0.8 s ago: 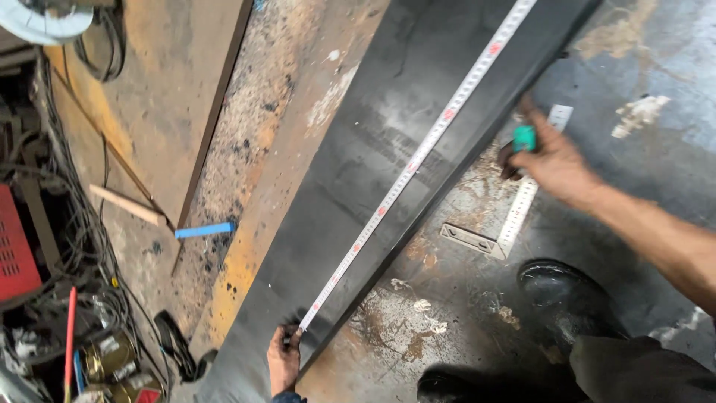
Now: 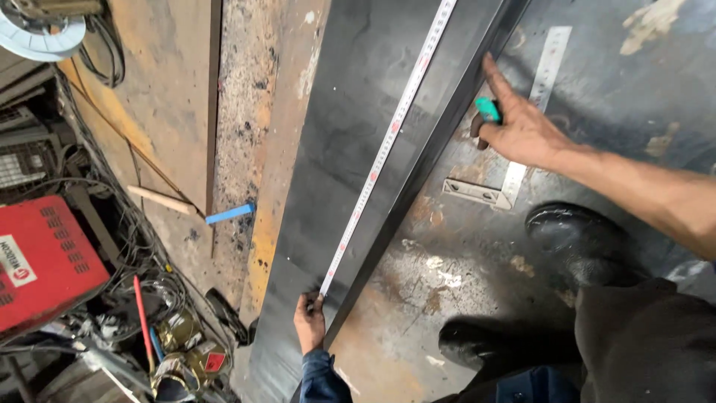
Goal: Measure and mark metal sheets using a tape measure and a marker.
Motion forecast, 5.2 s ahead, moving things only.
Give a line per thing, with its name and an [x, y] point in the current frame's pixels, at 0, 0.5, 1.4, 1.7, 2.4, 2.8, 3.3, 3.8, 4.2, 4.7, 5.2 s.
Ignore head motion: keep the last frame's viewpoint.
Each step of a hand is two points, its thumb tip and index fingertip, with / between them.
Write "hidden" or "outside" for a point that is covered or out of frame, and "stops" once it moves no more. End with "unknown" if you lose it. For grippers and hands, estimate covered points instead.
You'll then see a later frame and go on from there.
white measuring tape strip: [386, 148] [379, 164] [381, 176] [369, 179] [289, 156] [288, 166] [285, 162] [276, 140] [270, 138] [262, 122] [265, 107]
green marker: [488, 110] [486, 118] [499, 110] [488, 123] [442, 171] [444, 171] [439, 175] [434, 178] [428, 168] [422, 167] [441, 220]
left hand: [319, 296]/[317, 296] [318, 297]/[315, 297] [354, 239]/[342, 225] [337, 241]/[334, 240] [303, 251]/[305, 260] [308, 250]/[306, 258] [311, 249]/[308, 256] [314, 250]/[312, 256] [311, 249]/[310, 255] [310, 249]/[306, 254] [308, 239]/[306, 244]
right hand: [489, 130]/[491, 53] [485, 137]/[486, 60] [497, 128]/[490, 78] [490, 138]/[483, 80] [446, 191]/[435, 126] [461, 185]/[432, 134] [477, 167]/[428, 128] [439, 192]/[423, 139] [435, 180]/[416, 138] [428, 183]/[411, 133] [439, 232]/[440, 231]

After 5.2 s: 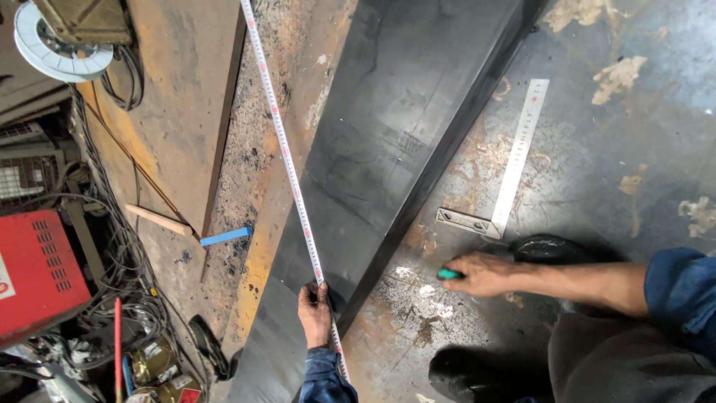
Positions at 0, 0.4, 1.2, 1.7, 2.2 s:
white measuring tape strip: [288, 162] [289, 161] [285, 163] [285, 152] [285, 119]
green marker: [449, 274] [461, 286] [461, 277] [459, 268] [452, 229]
left hand: [324, 284]/[321, 287] [320, 281]/[316, 285] [322, 280]/[319, 284] [311, 273]/[311, 277] [327, 261]/[331, 269]
right hand: [446, 288]/[447, 283] [461, 302]/[450, 289] [465, 292]/[452, 282] [460, 284]/[451, 276] [445, 242]/[436, 227]

